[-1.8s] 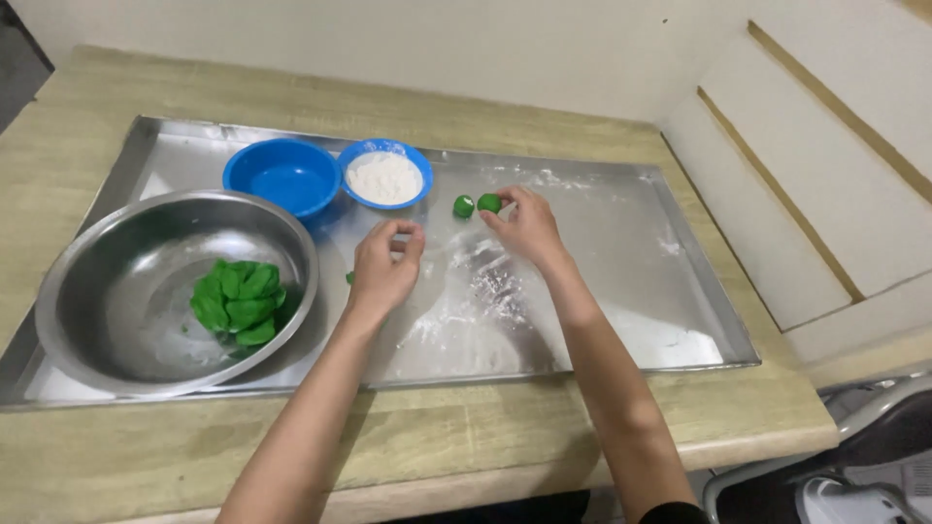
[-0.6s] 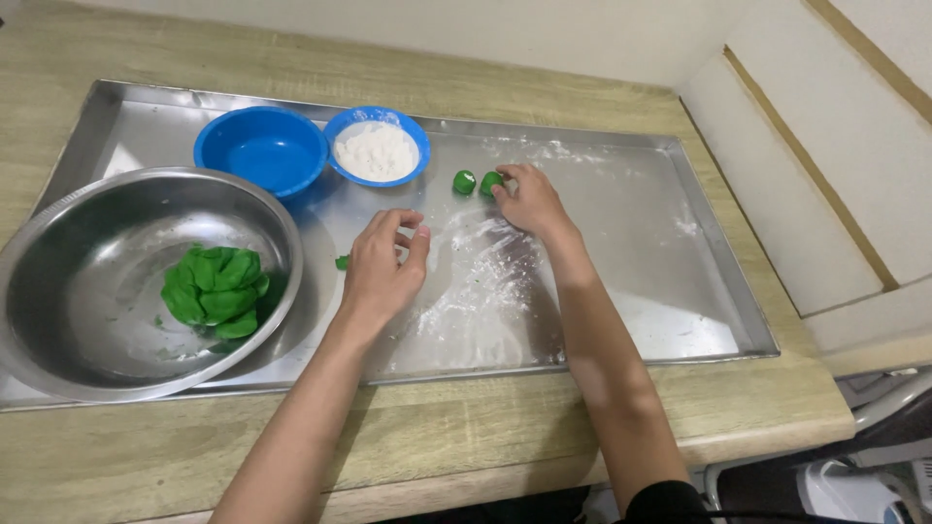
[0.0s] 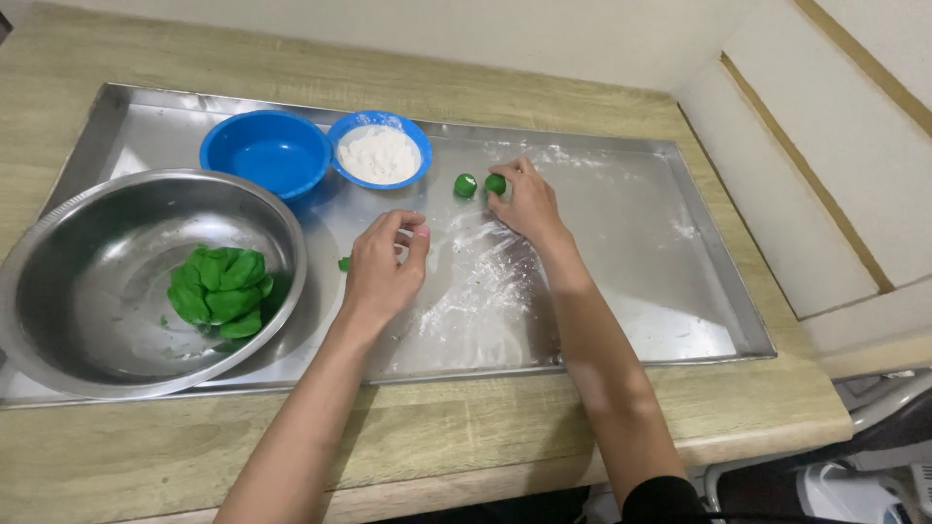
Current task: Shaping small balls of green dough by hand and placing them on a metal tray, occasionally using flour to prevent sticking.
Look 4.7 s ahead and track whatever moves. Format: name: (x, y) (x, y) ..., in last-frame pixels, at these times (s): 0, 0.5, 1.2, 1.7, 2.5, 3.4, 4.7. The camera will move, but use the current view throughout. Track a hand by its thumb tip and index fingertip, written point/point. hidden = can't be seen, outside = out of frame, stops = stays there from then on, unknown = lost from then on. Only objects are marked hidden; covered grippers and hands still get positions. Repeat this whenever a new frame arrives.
left hand: (422, 231)/(423, 223) (423, 230)/(422, 222) (426, 234)/(426, 227) (423, 236)/(424, 229) (418, 264)/(403, 251) (414, 265)/(400, 259) (416, 267)/(401, 264)
right hand: (492, 196)/(490, 173) (491, 198)/(490, 171) (489, 202)/(489, 174) (493, 201)/(497, 171) (401, 175)/(402, 163) (470, 146)/(469, 144) (482, 164)/(483, 162)

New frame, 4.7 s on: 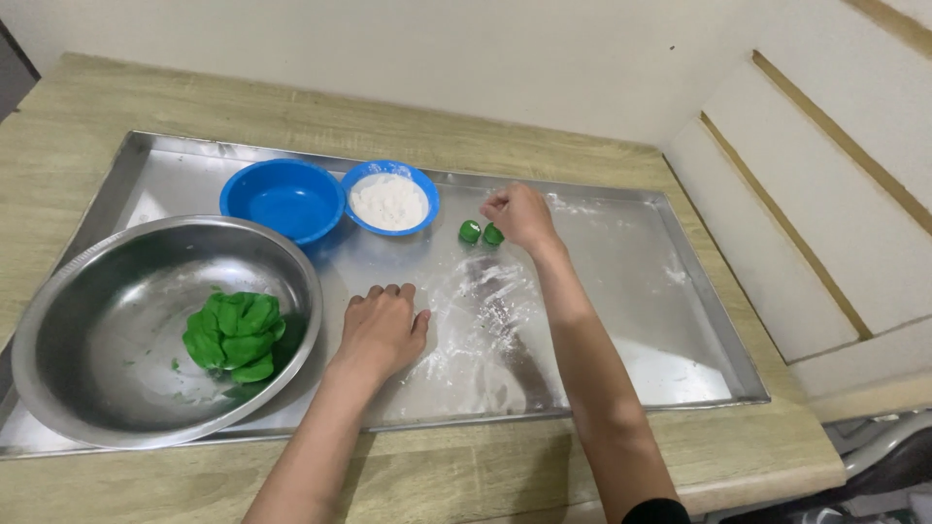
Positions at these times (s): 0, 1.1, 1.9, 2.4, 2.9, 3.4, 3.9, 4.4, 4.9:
green dough lump: hidden hidden hidden hidden (401, 311) (404, 310) (426, 319) (417, 328) (407, 330)
left hand: (422, 311)/(407, 308) (404, 319)/(390, 303) (408, 319)/(388, 302) (403, 318)/(380, 302) (396, 318)/(386, 305) (399, 319)/(394, 298) (407, 287)/(413, 277) (384, 335)/(371, 320) (384, 350)/(384, 318)
right hand: (484, 211)/(485, 210) (397, 209)/(409, 213) (399, 203)/(408, 206) (393, 197)/(408, 209) (394, 199)/(410, 205) (414, 228)/(426, 233) (431, 330)/(426, 298) (417, 337)/(411, 320) (418, 327)/(414, 318)

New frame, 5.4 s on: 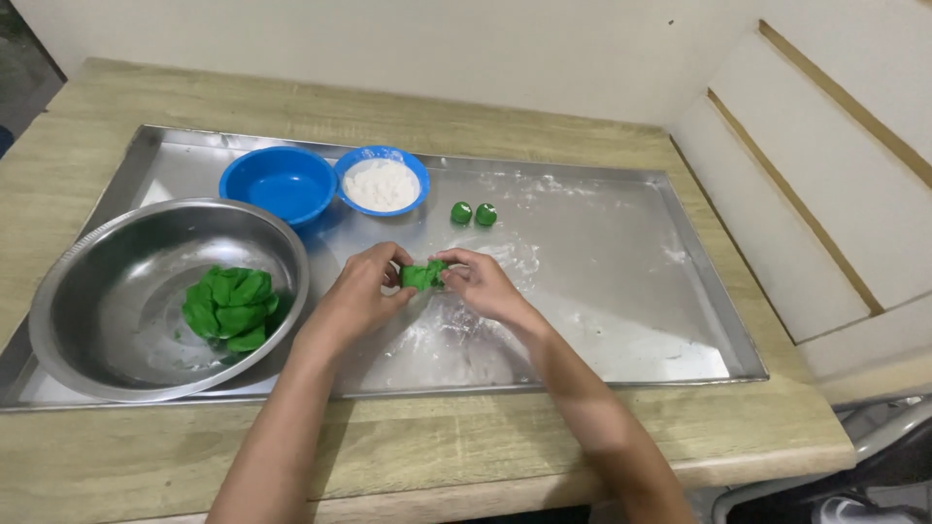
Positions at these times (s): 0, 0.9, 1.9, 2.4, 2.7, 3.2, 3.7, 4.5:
green dough lump: (422, 275) (446, 285) (468, 256) (488, 264) (493, 268) (464, 269) (434, 258) (393, 264)
left hand: (409, 295)/(408, 268) (441, 316)/(447, 265) (452, 314)/(433, 243) (468, 288)/(449, 243) (468, 240)/(461, 228) (475, 313)/(468, 238) (455, 259)/(456, 245) (378, 201)/(419, 216)
right hand: (441, 276)/(431, 257) (426, 265)/(419, 266) (458, 255)/(451, 231) (483, 236)/(484, 231) (487, 227)/(465, 244) (474, 252)/(461, 237) (456, 253)/(435, 251) (457, 272)/(468, 234)

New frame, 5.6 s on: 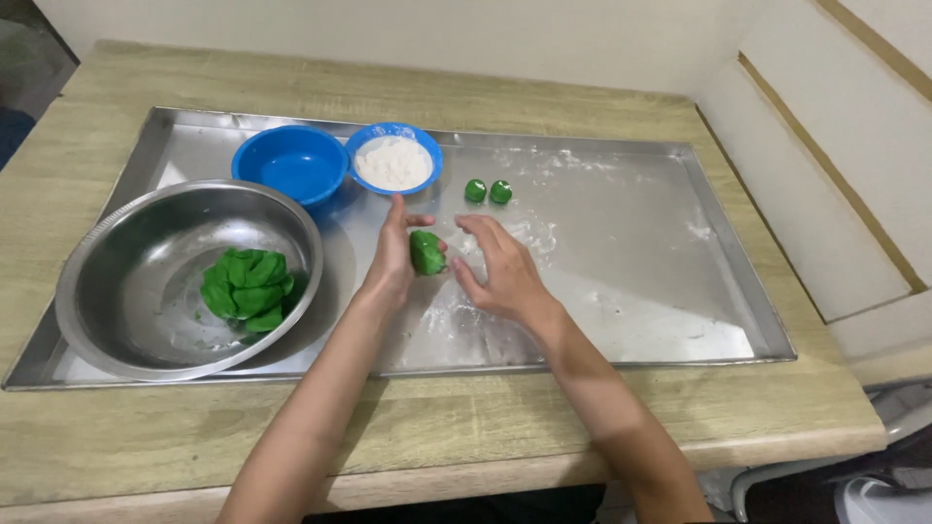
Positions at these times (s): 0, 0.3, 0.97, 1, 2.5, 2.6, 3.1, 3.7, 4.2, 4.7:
green dough lump: (425, 253) (460, 253) (530, 239) (532, 239) (521, 240) (523, 240) (508, 241) (503, 254) (524, 236) (522, 251)
left hand: (391, 193)/(431, 220) (409, 193)/(440, 222) (430, 209)/(454, 240) (431, 210)/(456, 241) (447, 222)/(469, 256) (446, 222)/(469, 256) (436, 215)/(461, 239) stops
right hand: (453, 258)/(455, 219) (444, 272)/(447, 230) (527, 195)/(525, 231) (531, 191)/(529, 232) (539, 196)/(515, 230) (537, 196)/(518, 232) (508, 213)/(497, 199) (500, 207)/(497, 257) (537, 197)/(508, 229) (521, 199)/(516, 244)

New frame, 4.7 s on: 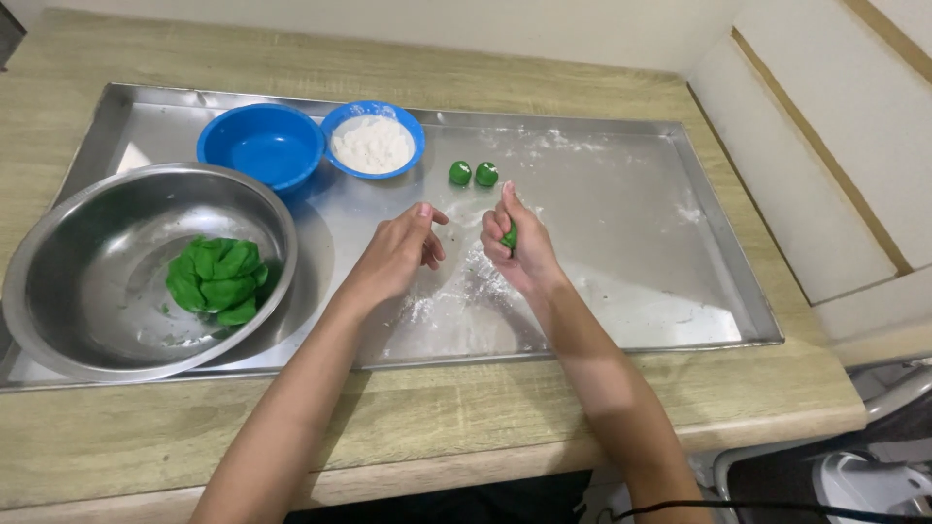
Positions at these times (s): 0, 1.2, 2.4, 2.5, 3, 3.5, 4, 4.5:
green dough lump: (510, 236) (515, 230) (379, 220) (382, 221) (391, 233) (375, 245) (383, 227) hidden
left hand: (420, 203)/(447, 226) (429, 207)/(444, 237) (352, 163)/(404, 198) (357, 166)/(406, 200) (369, 167)/(409, 222) (345, 169)/(371, 225) (374, 165)/(408, 208) (346, 160)/(373, 226)
right hand: (509, 181)/(504, 228) (513, 182)/(509, 229) (471, 226)/(470, 223) (473, 230)/(469, 228) stops

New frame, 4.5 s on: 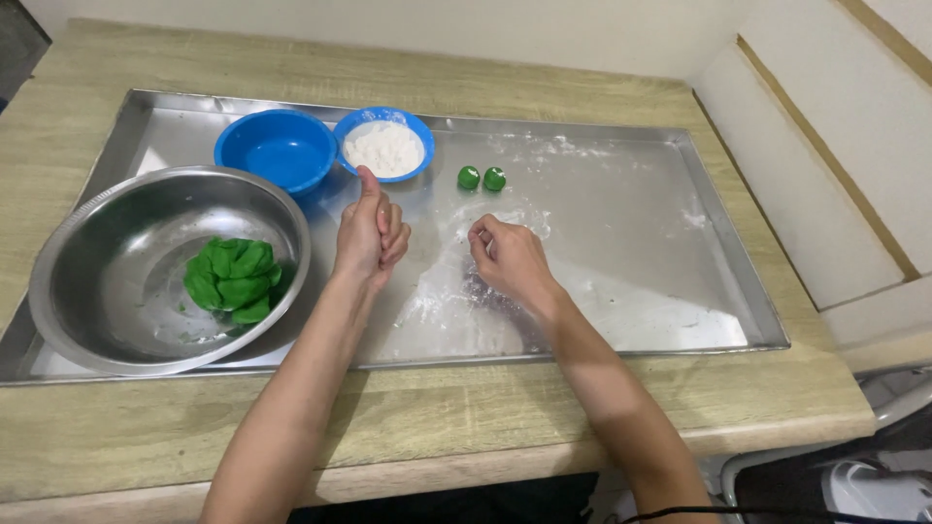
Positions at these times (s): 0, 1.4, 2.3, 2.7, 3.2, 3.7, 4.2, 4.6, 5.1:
green dough lump: hidden hidden (402, 252) (402, 248) (413, 235) (403, 243) (416, 244) (420, 250) (396, 230)
left hand: (357, 164)/(383, 229) (396, 176)/(396, 233) (403, 205)/(431, 209) (401, 187)/(446, 217) (414, 201)/(441, 213) (387, 179)/(423, 243) (419, 217)/(433, 197) (442, 215)/(457, 221) (394, 177)/(412, 237)

